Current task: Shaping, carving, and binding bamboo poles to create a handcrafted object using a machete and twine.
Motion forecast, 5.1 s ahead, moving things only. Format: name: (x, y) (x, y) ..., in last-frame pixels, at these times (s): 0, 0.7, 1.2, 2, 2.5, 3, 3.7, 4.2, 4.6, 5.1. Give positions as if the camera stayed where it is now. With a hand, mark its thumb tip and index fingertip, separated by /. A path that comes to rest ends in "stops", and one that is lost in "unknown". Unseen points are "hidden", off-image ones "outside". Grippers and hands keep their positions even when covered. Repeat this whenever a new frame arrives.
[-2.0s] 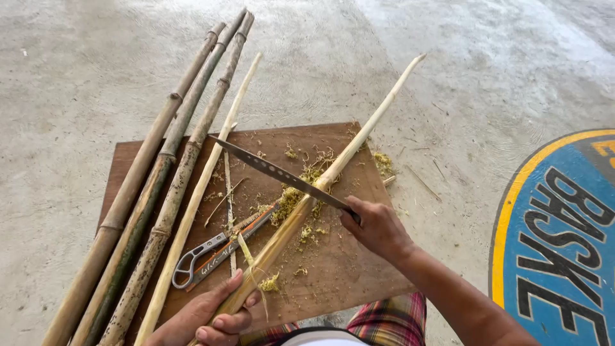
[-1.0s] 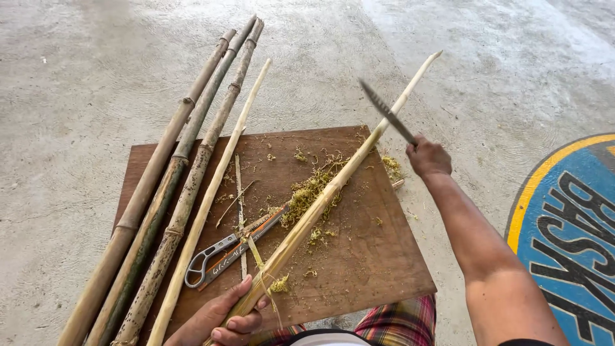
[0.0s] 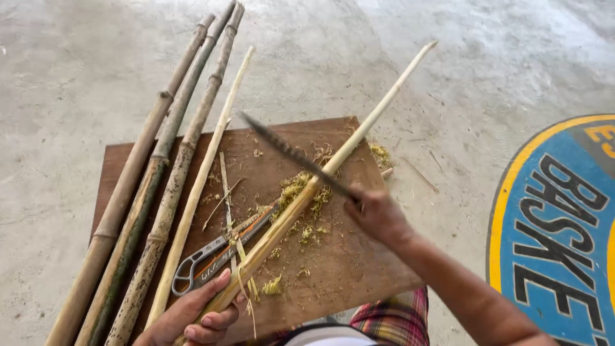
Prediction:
machete with perforated blade: (312, 167) (354, 137) (383, 119) (395, 119) (308, 189) (336, 174) (323, 193) (377, 116) (346, 153) (378, 128)
scraped bamboo pole with curved tip: (315, 185) (327, 194) (322, 193) (324, 200) (323, 201) (329, 196) (327, 200) (331, 198) (334, 191) (333, 199)
left hand: (224, 275)/(239, 297) (243, 280)/(247, 301) (228, 274)/(238, 304) (247, 290)/(238, 305) (237, 287)/(235, 315) (250, 291)/(250, 299) (245, 301)/(230, 287) (252, 296)/(231, 301) stops
right hand: (344, 201)/(348, 206) (376, 165)/(378, 164) (398, 149)/(400, 156) (407, 149)/(411, 149) (357, 202)/(365, 209) (361, 190)/(369, 192) (347, 214)/(356, 212) (394, 141)/(399, 148) (375, 176)/(383, 180) (395, 155)/(398, 159)

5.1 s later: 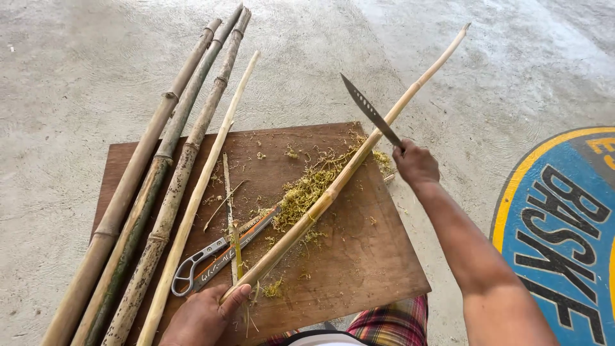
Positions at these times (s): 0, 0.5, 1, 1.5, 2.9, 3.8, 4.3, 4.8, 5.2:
machete with perforated blade: (378, 120) (304, 197) (351, 142) (376, 126) (382, 116) (346, 170) (408, 134) (408, 146) (408, 150)
scraped bamboo pole with curved tip: (332, 192) (328, 193) (329, 185) (327, 189) (330, 188) (329, 192) (333, 174) (330, 165) (330, 166)
left hand: (249, 285)/(232, 295) (247, 284)/(230, 293) (243, 280)/(238, 306) (240, 273)/(230, 307) (254, 286)/(234, 287) (247, 292)/(218, 286) (224, 248)/(198, 243) (186, 221)/(181, 199) (182, 232)/(182, 209)
right hand: (394, 148)/(397, 152) (346, 215)/(353, 215) (376, 169)/(382, 173) (396, 153)/(399, 156) (400, 147)/(404, 158) (372, 196)/(374, 199) (419, 161)/(424, 166) (417, 176)/(421, 179) (415, 180)/(421, 183)

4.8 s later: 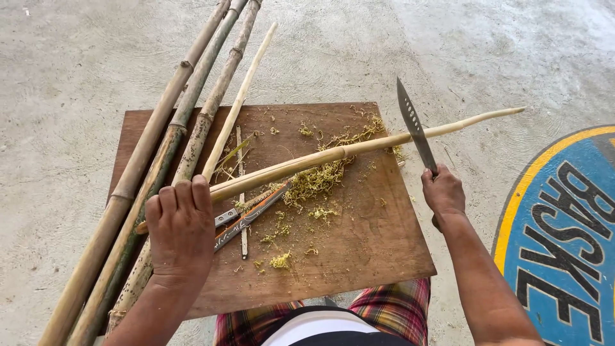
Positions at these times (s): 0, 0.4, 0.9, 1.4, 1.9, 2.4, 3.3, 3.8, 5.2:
machete with perforated blade: (419, 139) (418, 143) (418, 145) (419, 141) (361, 167) (428, 120) (374, 159) (408, 123) (377, 124)
scraped bamboo pole with curved tip: (341, 152) (342, 153) (343, 157) (343, 156) (346, 159) (336, 163) (332, 171) (327, 168) (322, 154)
left hand: (199, 201)/(194, 179) (194, 212)/(195, 189) (201, 212)/(213, 202) (200, 214)/(212, 204) (198, 227)/(206, 201) (230, 237)/(202, 236) (220, 227)/(199, 230) (222, 225)/(211, 231) (212, 232)/(220, 248)
right hand: (426, 169)/(430, 173) (425, 173)/(430, 177) (423, 176)/(429, 180) (423, 174)/(427, 181) (382, 194)/(386, 202) (441, 142)/(447, 145) (392, 182)/(396, 184) (418, 157)/(423, 161) (396, 162)/(400, 166)

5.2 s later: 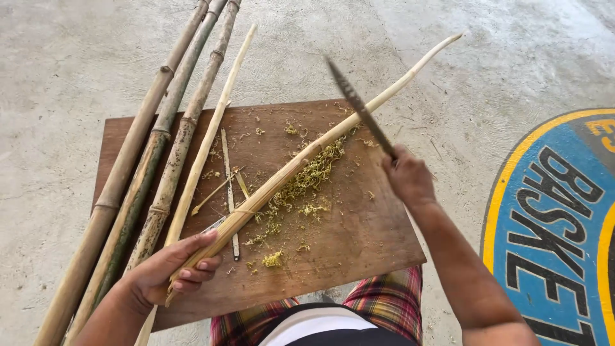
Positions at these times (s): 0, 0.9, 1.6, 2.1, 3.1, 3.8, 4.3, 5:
machete with perforated blade: (367, 117) (306, 159) (349, 156) (351, 149) (348, 142) (322, 154) (312, 159) (342, 153)
scraped bamboo pole with curved tip: (313, 149) (314, 145) (319, 155) (304, 161) (302, 151) (313, 147) (322, 143) (321, 136)
left hand: (206, 231)/(215, 247) (216, 238)/(197, 220) (199, 237)/(193, 214) (201, 249)/(175, 213) (194, 231)/(182, 207) (186, 236)/(173, 217) (181, 231)/(167, 219) (165, 224)/(164, 202)
right hand: (388, 154)/(392, 158) (336, 200)/(340, 200) (364, 195)/(369, 203) (363, 191)/(366, 197) (351, 183)/(358, 190) (339, 210)/(348, 197) (333, 210)/(342, 200) (351, 190)/(360, 187)

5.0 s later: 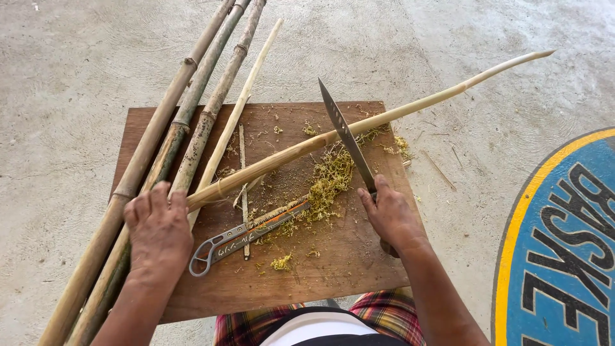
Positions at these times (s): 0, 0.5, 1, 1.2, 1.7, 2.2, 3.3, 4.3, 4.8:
machete with perforated blade: (356, 154) (350, 153) (388, 119) (334, 159) (388, 135) (381, 138) (403, 118) (386, 121) (373, 128)
left hand: (179, 212)/(179, 191) (300, 158)/(285, 153) (303, 170)/(279, 161) (304, 168)/(280, 159) (304, 171)/(281, 163) (301, 171)/(282, 166) (296, 172)/(283, 153) (293, 167)/(282, 156) (289, 164)/(284, 159)
right hand: (363, 191)/(372, 189) (354, 181)/(367, 179) (399, 157)/(407, 155) (364, 201)/(358, 192) (399, 163)/(403, 160) (399, 169)/(402, 156) (401, 151)/(405, 152) (397, 161)/(401, 165) (393, 172)/(400, 167)

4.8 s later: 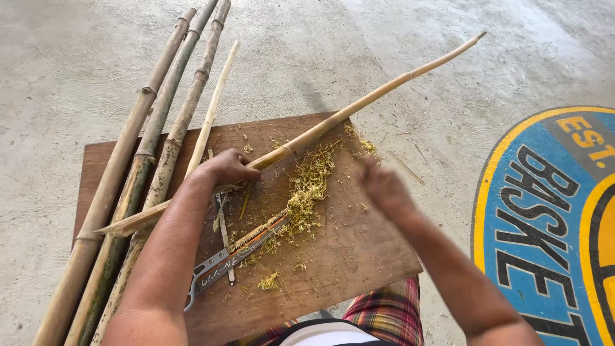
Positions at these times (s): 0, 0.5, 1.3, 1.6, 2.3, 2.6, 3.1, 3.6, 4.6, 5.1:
machete with perforated blade: (341, 135) (323, 156) (358, 142) (344, 148) (388, 111) (315, 168) (337, 224) (386, 184) (422, 177) (348, 176)
scraped bamboo pole with curved tip: (298, 143) (297, 141) (293, 145) (294, 142) (291, 140) (287, 137) (281, 123) (280, 125) (281, 124) (237, 143)
small gray-handled hacksaw: (226, 255) (226, 255) (226, 255) (226, 255) (226, 255) (226, 255) (226, 255) (282, 205) (245, 235) (245, 235)
left hand: (261, 178)/(256, 173) (259, 173)/(251, 178) (263, 172)/(257, 178) (263, 172)/(251, 180) (260, 166)/(254, 171) (251, 156)/(247, 175) (239, 133)/(225, 157) (252, 145)/(231, 154) (250, 148)/(229, 146) (219, 173)/(196, 169)
right hand: (366, 176)/(372, 171) (346, 186)/(351, 186) (371, 180)/(376, 181) (364, 179)/(366, 174) (393, 141)/(404, 139) (346, 202)/(349, 197) (366, 255)/(367, 253) (392, 208)/(394, 205) (415, 196)/(424, 202) (357, 221)/(371, 197)

